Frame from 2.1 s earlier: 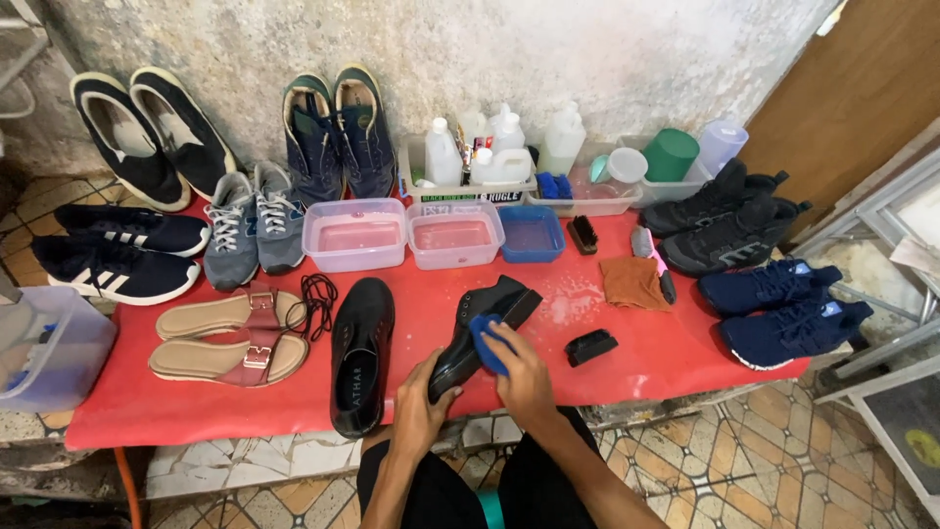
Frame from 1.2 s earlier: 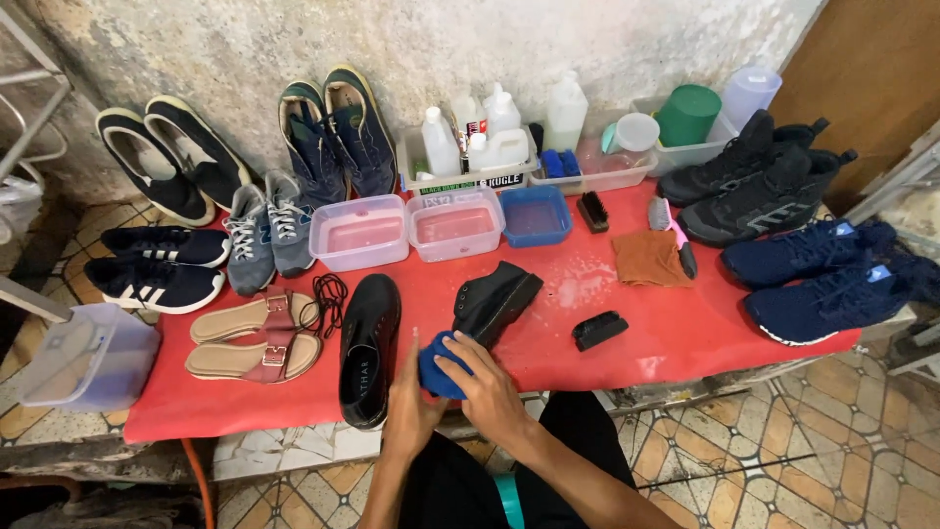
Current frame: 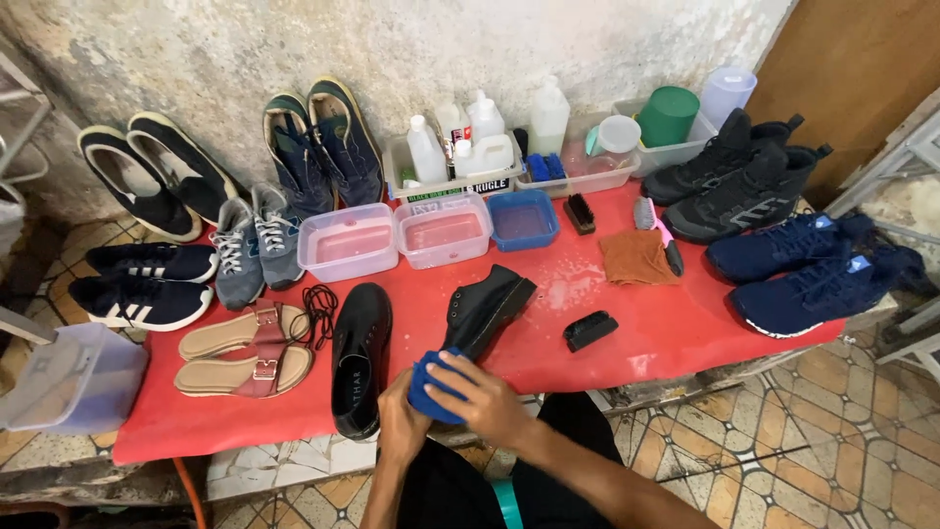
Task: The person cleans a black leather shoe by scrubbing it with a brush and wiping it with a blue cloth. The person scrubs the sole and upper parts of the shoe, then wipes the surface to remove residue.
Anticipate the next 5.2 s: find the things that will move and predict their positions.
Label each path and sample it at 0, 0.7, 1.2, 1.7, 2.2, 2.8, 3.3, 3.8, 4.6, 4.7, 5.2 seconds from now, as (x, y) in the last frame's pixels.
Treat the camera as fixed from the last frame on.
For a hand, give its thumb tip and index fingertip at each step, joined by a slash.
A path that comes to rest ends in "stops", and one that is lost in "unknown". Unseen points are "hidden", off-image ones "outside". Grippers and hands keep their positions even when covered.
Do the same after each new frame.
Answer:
black leather shoe: (476, 323) (471, 330) (466, 323) (459, 328) (468, 321) (461, 332) (456, 330) (466, 322) (466, 330) stops
blue cloth: (433, 386) (542, 284) (474, 350) (514, 295) (435, 365) (497, 376) (507, 291) (409, 372) (645, 297) (649, 305) (646, 322)
left hand: (431, 389)/(430, 387) (446, 386)/(431, 355) (446, 376)/(430, 353) (426, 365)/(410, 334) (426, 374)/(407, 345) (421, 369)/(406, 343) (424, 376)/(396, 336) (418, 384)/(415, 356) (424, 388)/(423, 357) (430, 387)/(423, 355) (419, 391)/(426, 360)
right hand: (441, 399)/(427, 388) (556, 302)/(549, 273) (484, 379)/(468, 343) (521, 318)/(512, 287) (460, 384)/(436, 343) (501, 376)/(489, 356) (525, 317)/(507, 285) (409, 399)/(398, 392) (662, 307)/(651, 294) (664, 316)/(661, 309) (527, 300)/(531, 287)

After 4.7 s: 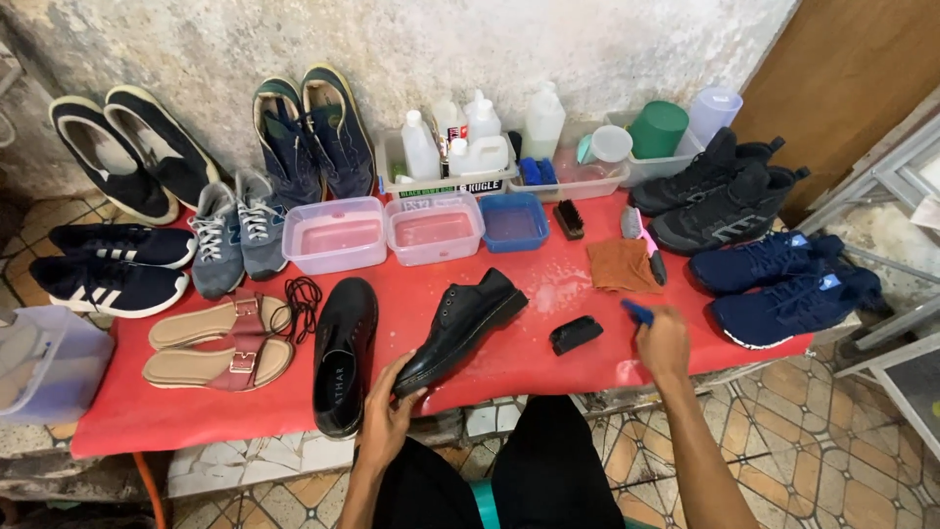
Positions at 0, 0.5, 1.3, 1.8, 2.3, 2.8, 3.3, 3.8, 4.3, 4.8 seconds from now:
black leather shoe: (461, 329) (461, 333) (468, 279) (467, 280) (462, 281) (467, 291) (457, 288) (438, 323) (491, 320) (461, 298)
blue cloth: (637, 312) (641, 330) stops
left hand: (420, 386)/(414, 354) (411, 390)/(417, 358) (384, 326)/(363, 303) (380, 337)/(362, 319) (375, 334)/(352, 309) (363, 339)/(356, 303) (385, 334)/(348, 290) (429, 337)/(378, 289) (505, 343)/(479, 290) (419, 335)/(403, 319)
right hand: (649, 323)/(647, 316) (520, 302)/(522, 289) (559, 289)/(572, 257) (564, 286)/(573, 261) (561, 290)/(571, 264) (559, 316)/(582, 286) (548, 294)/(557, 272) (490, 317)/(481, 306) (501, 328)/(475, 323) (528, 299)/(560, 262)

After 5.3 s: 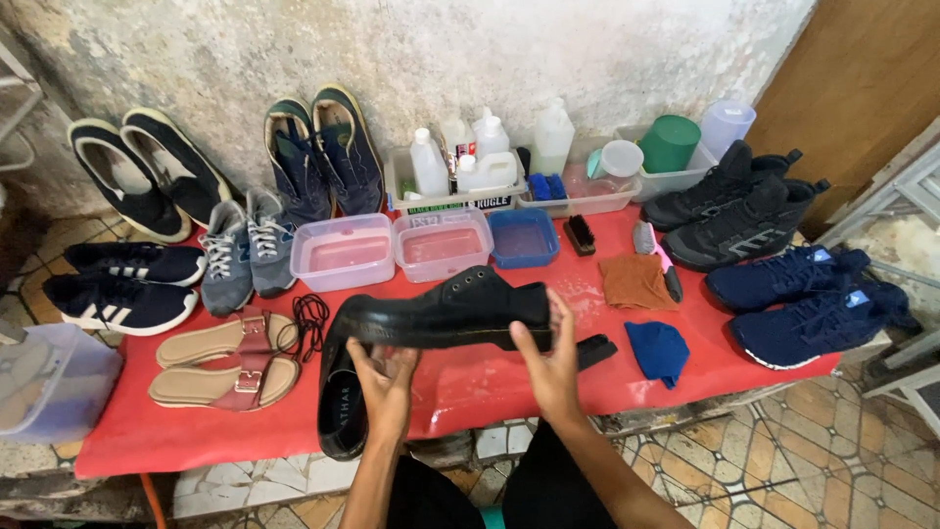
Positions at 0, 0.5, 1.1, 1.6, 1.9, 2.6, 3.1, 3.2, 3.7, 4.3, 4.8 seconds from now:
black leather shoe: (449, 312) (419, 339) (428, 371) (420, 371) (409, 350) (403, 339) (395, 343) (398, 344) (425, 350) (477, 353) (479, 360)
black scrubbing brush: (593, 351) (593, 351) (593, 351) (574, 346) (482, 259) (417, 207) (407, 211) (401, 205) (391, 210) (357, 218) hidden
left hand: (414, 347)/(349, 333) (425, 340)/(374, 307) (408, 323)/(392, 327) (394, 360)/(383, 317) (408, 353)/(373, 298) (401, 346)/(373, 295) (390, 349)/(366, 299) (388, 350)/(366, 301) (429, 358)/(397, 294) (471, 359)/(458, 278) (494, 336)/(472, 277)
right hand: (514, 325)/(551, 289) (492, 353)/(508, 322) (508, 364)/(511, 333) (568, 373)/(597, 336) (511, 304)/(530, 271) (442, 241)/(458, 216) (436, 240)/(454, 222) (432, 228)/(455, 221) (466, 221)/(473, 242) (489, 268)/(489, 236) (465, 298)/(463, 252)

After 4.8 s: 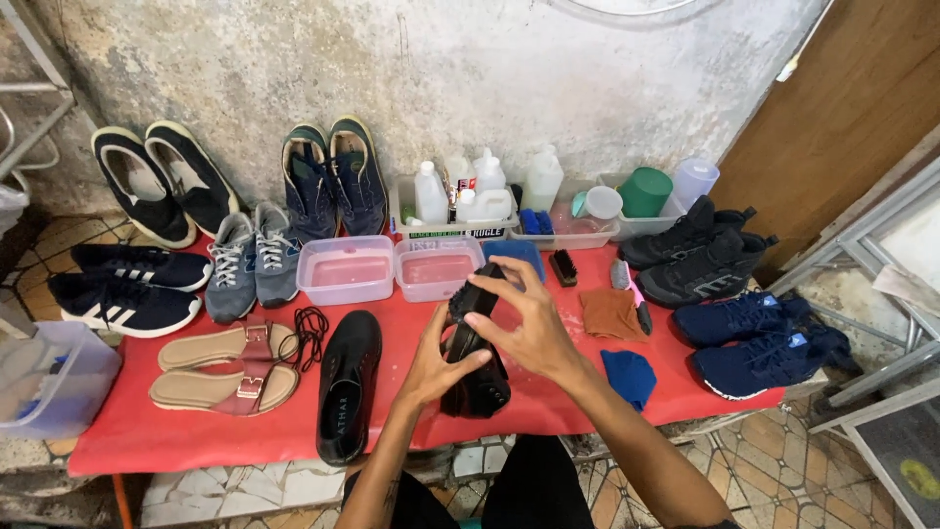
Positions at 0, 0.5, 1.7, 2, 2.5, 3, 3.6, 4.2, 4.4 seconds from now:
black scrubbing brush: (476, 294) (481, 287) (471, 310) (468, 319) (463, 324) (473, 305) (466, 311) (473, 302) (478, 296)
right hand: (469, 319)/(470, 279) (467, 321)/(470, 271) (456, 353)/(460, 312) (456, 353)/(458, 326) (451, 359)/(450, 330) (457, 337)/(465, 298) (455, 339)/(459, 298) (469, 308)/(471, 278) (479, 302)/(469, 274)

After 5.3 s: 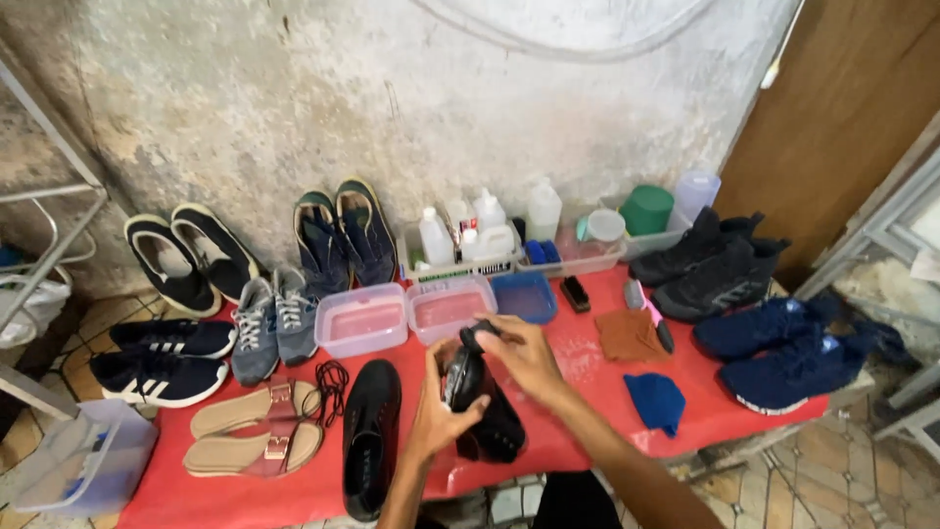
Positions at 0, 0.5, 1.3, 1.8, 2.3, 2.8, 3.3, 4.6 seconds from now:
black leather shoe: (483, 407) (482, 409) (486, 433) stops
black scrubbing brush: (479, 336) (469, 342) (465, 379) (472, 378) (480, 368) (484, 363) stops
left hand: (488, 396)/(453, 342) (490, 405)/(445, 332) (493, 403)/(456, 331) (496, 410)/(461, 333) (497, 403)/(474, 339) stops
right hand: (481, 336)/(475, 318) (474, 346)/(462, 324) (456, 421)/(448, 379) (456, 416)/(457, 376) (465, 407)/(470, 364) (468, 394)/(469, 361) stops

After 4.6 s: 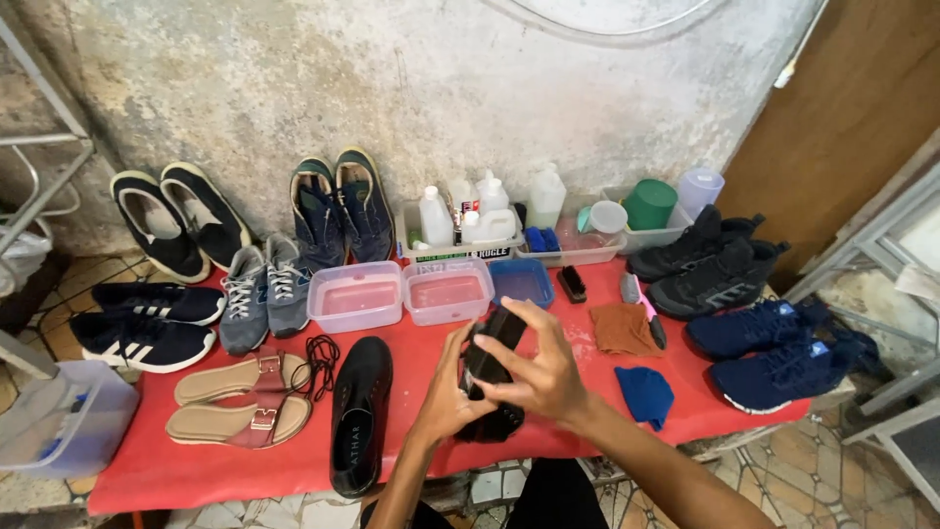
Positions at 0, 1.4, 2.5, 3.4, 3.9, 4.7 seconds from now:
black scrubbing brush: (495, 345) (487, 363) (478, 365) (494, 330) stops
left hand: (503, 391)/(475, 321) (498, 397)/(484, 325) (490, 412)/(480, 339) (491, 404)/(470, 348) stops
right hand: (474, 374)/(482, 337) (469, 397)/(474, 358) (465, 402)/(470, 354) (496, 332)/(489, 313) (502, 330)/(491, 314) (514, 324)/(496, 320)

